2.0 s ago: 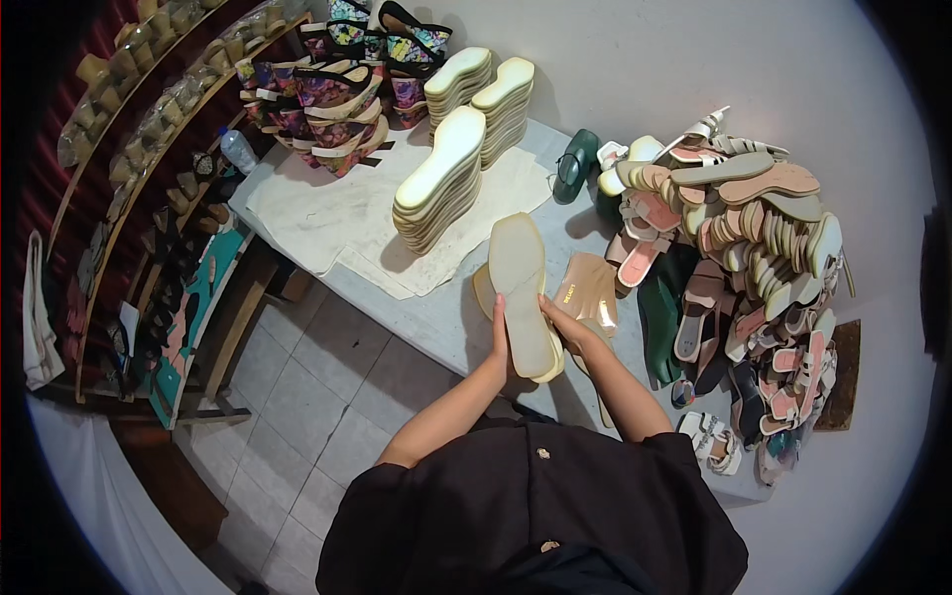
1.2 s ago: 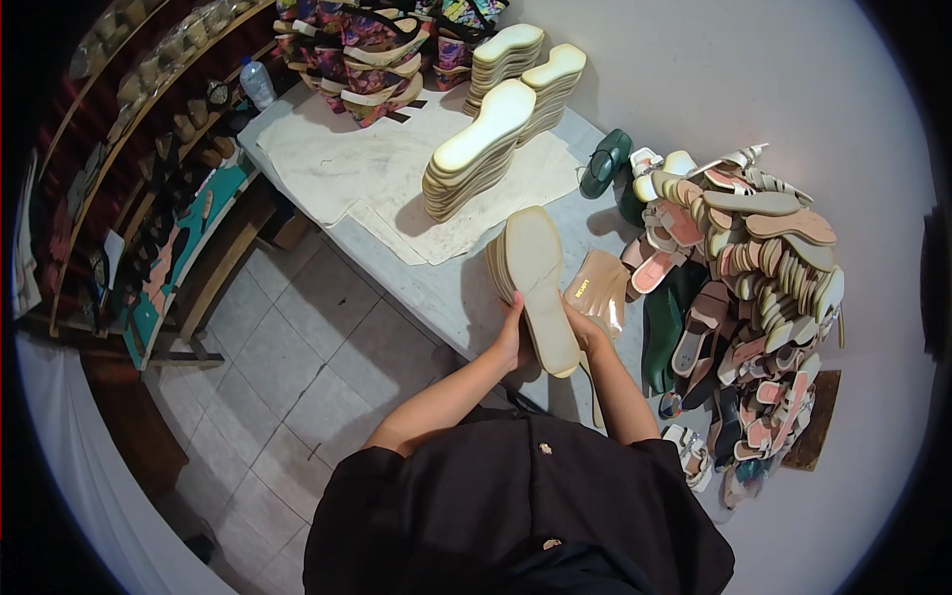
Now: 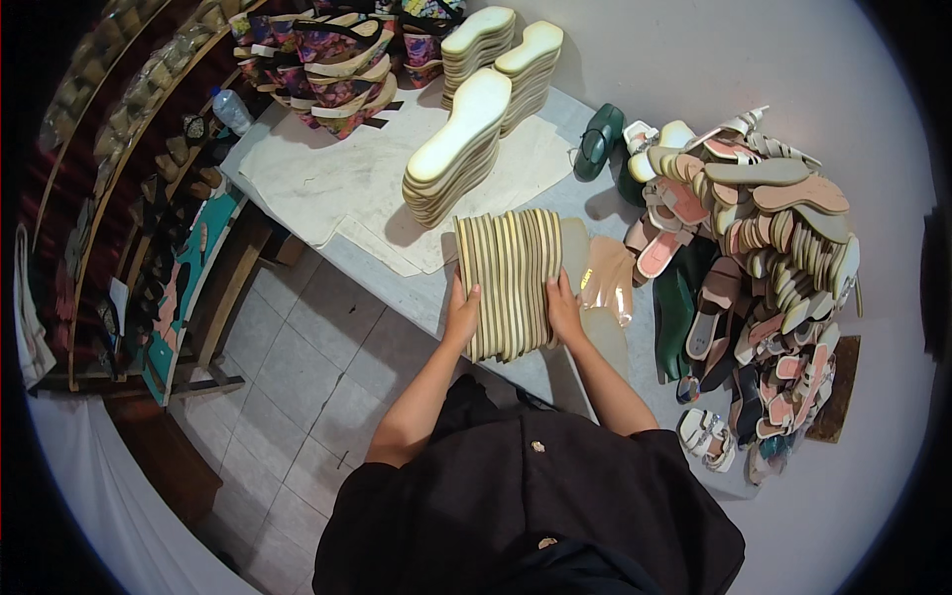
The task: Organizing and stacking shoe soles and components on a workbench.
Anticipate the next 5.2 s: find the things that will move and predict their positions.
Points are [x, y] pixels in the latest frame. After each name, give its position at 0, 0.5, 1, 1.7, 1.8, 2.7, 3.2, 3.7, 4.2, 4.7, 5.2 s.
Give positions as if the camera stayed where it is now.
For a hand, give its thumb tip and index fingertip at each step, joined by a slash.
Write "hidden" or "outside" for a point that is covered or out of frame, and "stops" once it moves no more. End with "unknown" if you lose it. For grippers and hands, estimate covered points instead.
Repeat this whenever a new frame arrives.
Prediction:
stack of cream-edged soles: [510, 284] [512, 283] [515, 284] [517, 280] [515, 282] [537, 277] [537, 261] [536, 282] [450, 336] [326, 305] [348, 177]
left hand: [478, 285]/[465, 262] [483, 288]/[461, 266] [475, 284]/[468, 265] [502, 293]/[473, 255] [499, 288]/[475, 267] [457, 279]/[468, 261] [468, 275]/[476, 254] [522, 298]/[503, 246] [441, 347]/[432, 310] [295, 308]/[304, 283] [328, 158]/[343, 146]
right hand: [549, 283]/[559, 267] [555, 274]/[559, 274] [569, 273]/[572, 275] [539, 292]/[557, 261] [545, 280]/[555, 262] [608, 288]/[595, 264] [602, 291]/[589, 260] [608, 270]/[579, 256] [511, 301]/[472, 300] [370, 274]/[348, 280] [377, 170]/[368, 168]

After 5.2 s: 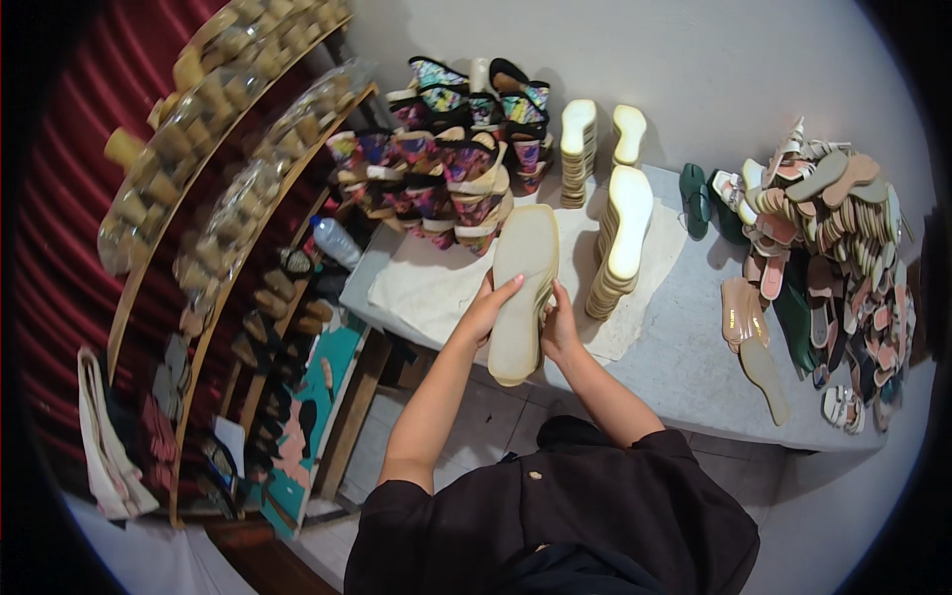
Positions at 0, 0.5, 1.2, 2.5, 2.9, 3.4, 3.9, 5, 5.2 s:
stack of cream-edged soles: [524, 293] [543, 243] [557, 239] [582, 235] stops
grey sole: [763, 379] [763, 379] [763, 379] [763, 379] [763, 379] [752, 383] [762, 383] [763, 362] [723, 353]
white sole with yellow stains: hidden hidden hidden hidden [878, 262] [878, 262] [878, 262] [858, 330] [821, 316]
left hand: [520, 278]/[513, 265] [540, 223]/[546, 229] [557, 217]/[562, 228] [677, 371]/[679, 314] [759, 409]/[775, 388] [758, 403]/[764, 380] [768, 407]/[771, 397] [758, 380]/[750, 367] [729, 361]/[713, 342]
right hand: [558, 281]/[532, 281] [568, 245]/[550, 244] [579, 244]/[561, 254] [712, 433]/[713, 421] [767, 447]/[775, 438] [796, 405]/[801, 392] [831, 391]/[830, 381] [824, 368]/[821, 356] [790, 370]/[788, 357]

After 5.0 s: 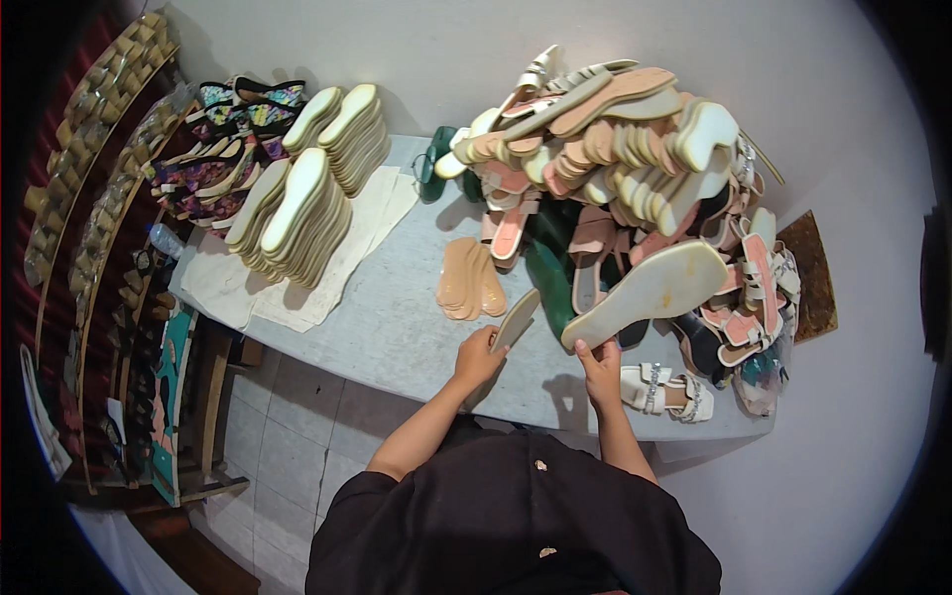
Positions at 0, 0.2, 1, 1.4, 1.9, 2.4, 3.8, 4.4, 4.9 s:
grey sole: [509, 330] [435, 319] [359, 310] [359, 310] [359, 310] [359, 310] [359, 310] hidden hidden
white sole with yellow stains: [649, 295] [566, 274] [245, 181] [270, 188] [265, 190] [256, 198] stops
peach and white sole: [613, 97] [613, 97] [613, 97] [613, 97] [613, 97] [613, 97] [427, 262] [415, 305] [403, 269]
left hand: [505, 351]/[495, 336] [443, 328]/[430, 306] [251, 228]/[230, 210] [273, 220]/[258, 213] [265, 223]/[242, 205] [224, 237]/[218, 225] [399, 302]/[405, 300] [401, 356]/[398, 319] [405, 306]/[382, 273]
right hand: [579, 342]/[582, 327] [512, 342]/[519, 326] [362, 318]/[368, 293] [418, 313]/[428, 296] [458, 280]/[466, 268] [522, 147]/[541, 136] [439, 299]/[457, 283] [445, 309]/[460, 296] [528, 141]/[565, 126]

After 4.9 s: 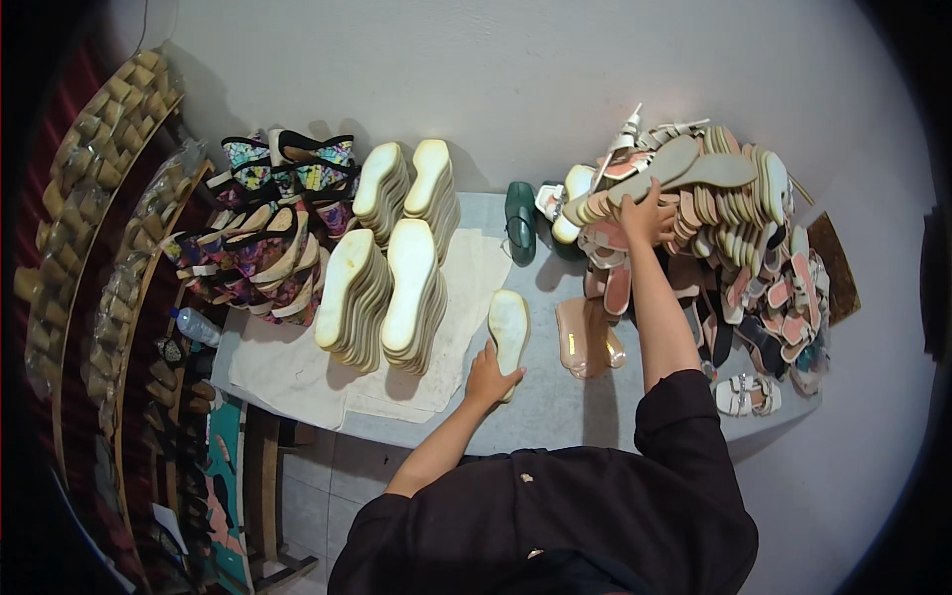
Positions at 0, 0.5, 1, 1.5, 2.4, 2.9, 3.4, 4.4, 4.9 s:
grey sole: [656, 170] [661, 166] [520, 334] [505, 338] stops
grey sole: [710, 171] [710, 171] [710, 171] [710, 171] [700, 175] [516, 228] [329, 253] [344, 272] [338, 273]
left hand: [519, 373]/[485, 344] [509, 373]/[495, 349] [501, 358]/[492, 342] [505, 370]/[494, 349] [529, 353]/[531, 332] [512, 322]/[475, 263] [345, 317]/[308, 284] [348, 322]/[311, 296] [325, 312]/[301, 290]
right hand: [625, 200]/[655, 183] [637, 195]/[653, 203] [530, 370]/[536, 375] [515, 377]/[522, 382] [683, 198]/[678, 175] [523, 290]/[497, 278] [515, 309]/[520, 271] [570, 285]/[573, 263] [659, 216]/[671, 202]

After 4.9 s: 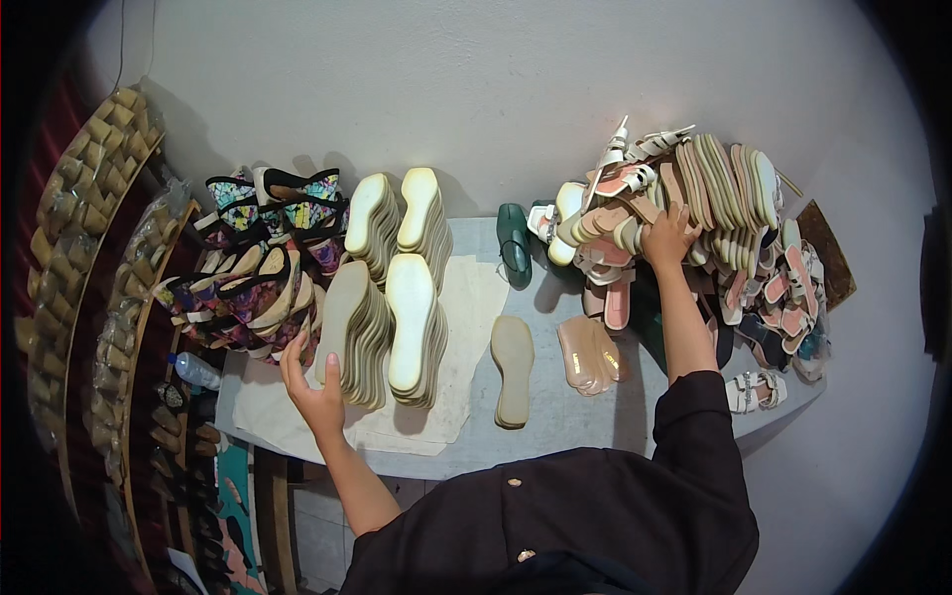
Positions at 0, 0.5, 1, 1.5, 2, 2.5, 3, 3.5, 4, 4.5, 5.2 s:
white sole with yellow edge: [650, 213] [643, 158] [428, 267] [324, 280] [343, 300] [342, 302] [338, 319] stops
pale yellow sole: hidden hidden hidden hidden hidden hidden hidden hidden [657, 208] [574, 290] [498, 359]
left hand: [330, 357]/[303, 336] [386, 349]/[375, 327] [471, 313]/[430, 283] [347, 329]/[308, 307] [357, 341]/[332, 324] [355, 332]/[312, 314] [533, 378]/[524, 337] [531, 399]/[525, 370] [540, 358]/[527, 333] [511, 356]/[486, 337] [504, 411]/[480, 382]
right hand: [653, 228]/[665, 213] [702, 185]/[697, 185] [516, 342]/[501, 334] [533, 342]/[527, 323] [537, 345]/[531, 330] [539, 346]/[533, 332] [596, 311]/[602, 294] [618, 255]/[620, 233] [706, 229]/[702, 228] [621, 354]/[613, 324] [518, 429]/[514, 399]

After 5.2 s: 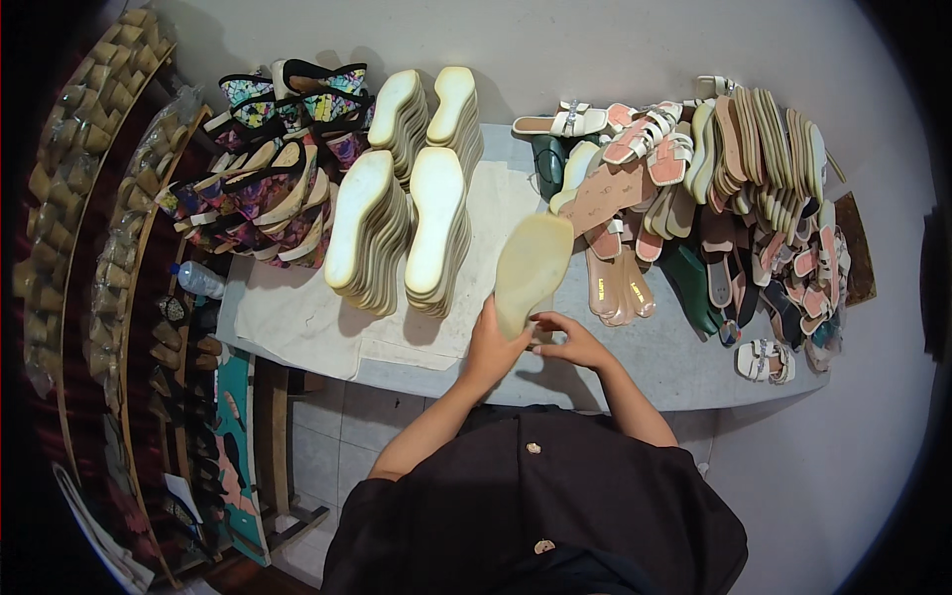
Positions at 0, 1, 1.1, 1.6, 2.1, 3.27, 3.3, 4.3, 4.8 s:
pale yellow sole: [528, 272] [500, 312] [512, 309] [510, 309] [511, 318] hidden hidden hidden hidden
patterned peach and white sole: [607, 193] [607, 193] [607, 193] [647, 215] [655, 262] [516, 318] [518, 316] [513, 291] [509, 294]
peach sole with cream edge: hidden hidden hidden hidden [609, 200] [609, 200] [609, 200] [627, 197] [555, 265]
left hand: [526, 330]/[504, 296] [513, 356]/[481, 329] [514, 352]/[481, 323] [511, 349]/[479, 321] [547, 303]/[558, 300] [515, 339]/[483, 319] [516, 338]/[485, 318] [533, 295]/[499, 269] [564, 286]/[561, 277]
right hand: [536, 353]/[535, 320] [583, 367]/[607, 323] [574, 360]/[606, 321] [564, 260]/[554, 236] [622, 262]/[629, 249] [581, 349]/[592, 320] [579, 351]/[591, 320] [603, 230]/[598, 206] [558, 333]/[563, 312]

